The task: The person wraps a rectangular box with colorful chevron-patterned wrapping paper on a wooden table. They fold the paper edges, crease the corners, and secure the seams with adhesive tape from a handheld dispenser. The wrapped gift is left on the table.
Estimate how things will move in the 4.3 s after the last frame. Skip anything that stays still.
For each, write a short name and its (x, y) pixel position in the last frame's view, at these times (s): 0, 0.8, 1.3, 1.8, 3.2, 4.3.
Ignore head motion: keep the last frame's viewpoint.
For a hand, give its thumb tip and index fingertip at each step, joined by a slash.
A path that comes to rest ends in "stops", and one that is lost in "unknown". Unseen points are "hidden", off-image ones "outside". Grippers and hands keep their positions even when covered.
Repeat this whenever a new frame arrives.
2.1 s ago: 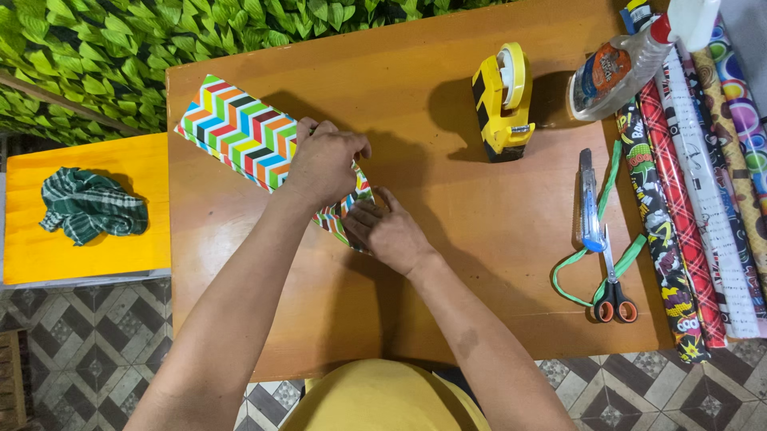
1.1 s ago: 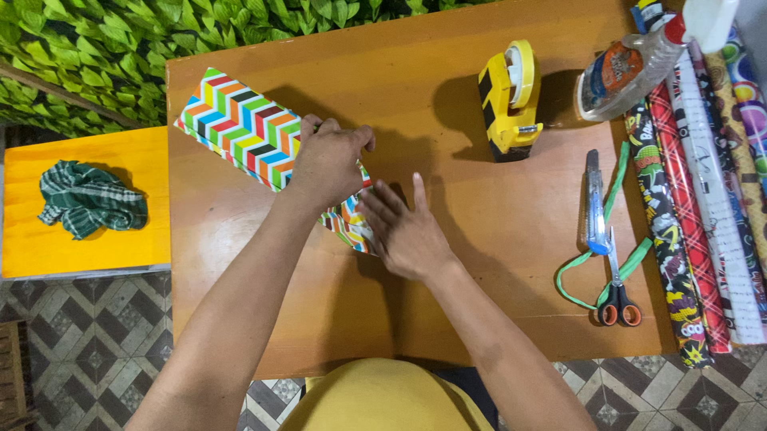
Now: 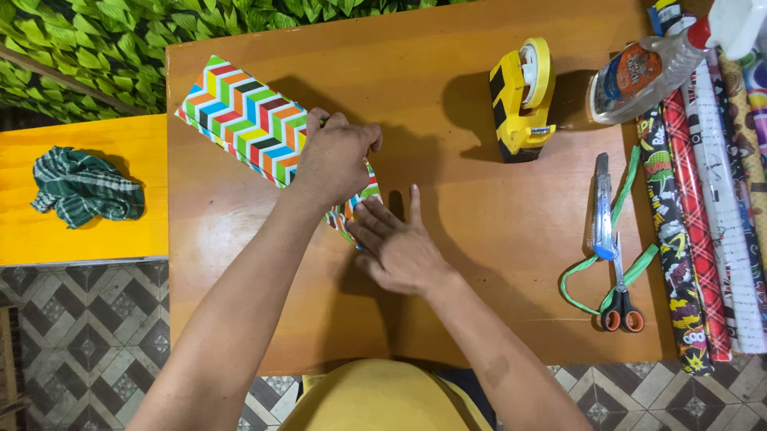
box wrapped in colorful chevron paper: (271, 134) (271, 136) (261, 151) (259, 156) (238, 169) (228, 186)
left hand: (350, 161)/(369, 151) (355, 218)/(365, 175) (345, 209)/(343, 192) (342, 205)/(330, 206) (327, 193)/(320, 192) (312, 215)/(310, 195)
right hand: (359, 262)/(355, 219) (360, 224)/(355, 215) (350, 205)/(358, 198) (382, 223)/(382, 216) (385, 202)/(383, 199) (346, 224)/(338, 190)

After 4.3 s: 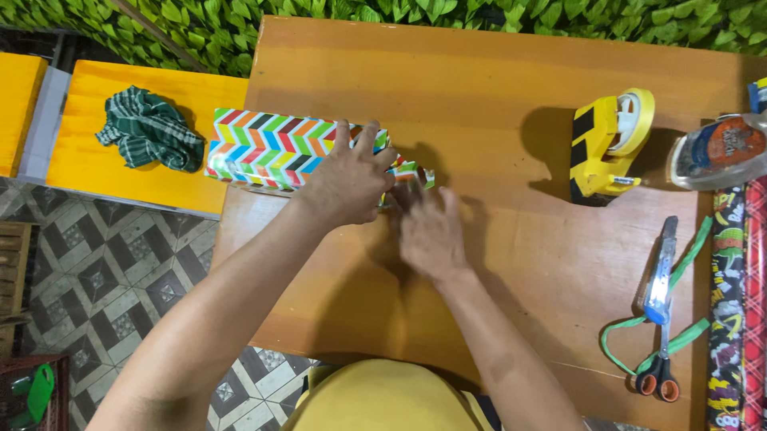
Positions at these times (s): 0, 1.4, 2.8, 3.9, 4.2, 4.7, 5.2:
box wrapped in colorful chevron paper: (300, 156) (303, 152) (307, 148) (304, 149) (308, 148) (311, 115) (342, 102)
left hand: (371, 203)/(374, 184) (372, 208)/(373, 191) (375, 207)/(374, 190) (378, 213)/(411, 165) (384, 199)/(377, 142) (344, 198)/(342, 174) (344, 214)/(310, 195)
right hand: (397, 220)/(399, 186) (403, 205)/(414, 166) (421, 206)/(426, 173) (376, 229)/(390, 183) (370, 240)/(385, 190) (367, 231)/(372, 209) (376, 199)/(365, 148)

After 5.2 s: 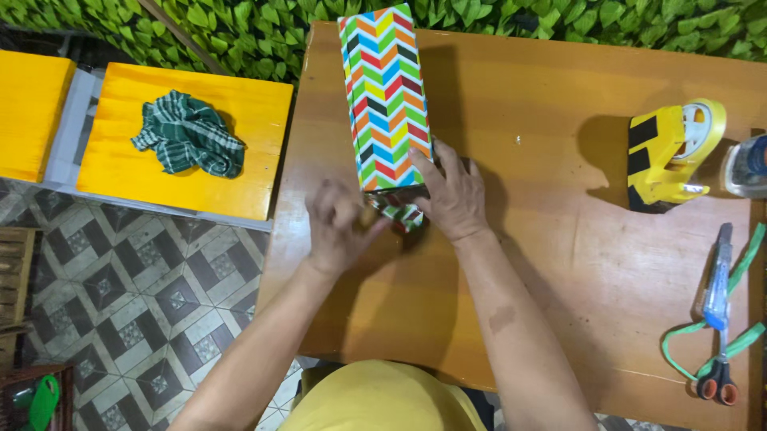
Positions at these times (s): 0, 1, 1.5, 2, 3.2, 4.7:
box wrapped in colorful chevron paper: (386, 103) (386, 106) (390, 106) (381, 94) (386, 143) (390, 138)
left hand: (388, 216)/(358, 197) (385, 204)/(385, 202) (385, 201)/(399, 169) (392, 179)/(400, 154) (382, 178)/(378, 156) (375, 165)/(383, 146)
right hand: (414, 201)/(412, 149) (407, 219)/(407, 176) (418, 180)/(415, 169) (419, 189)/(431, 160) (403, 159)/(412, 103) (405, 164)/(404, 154)

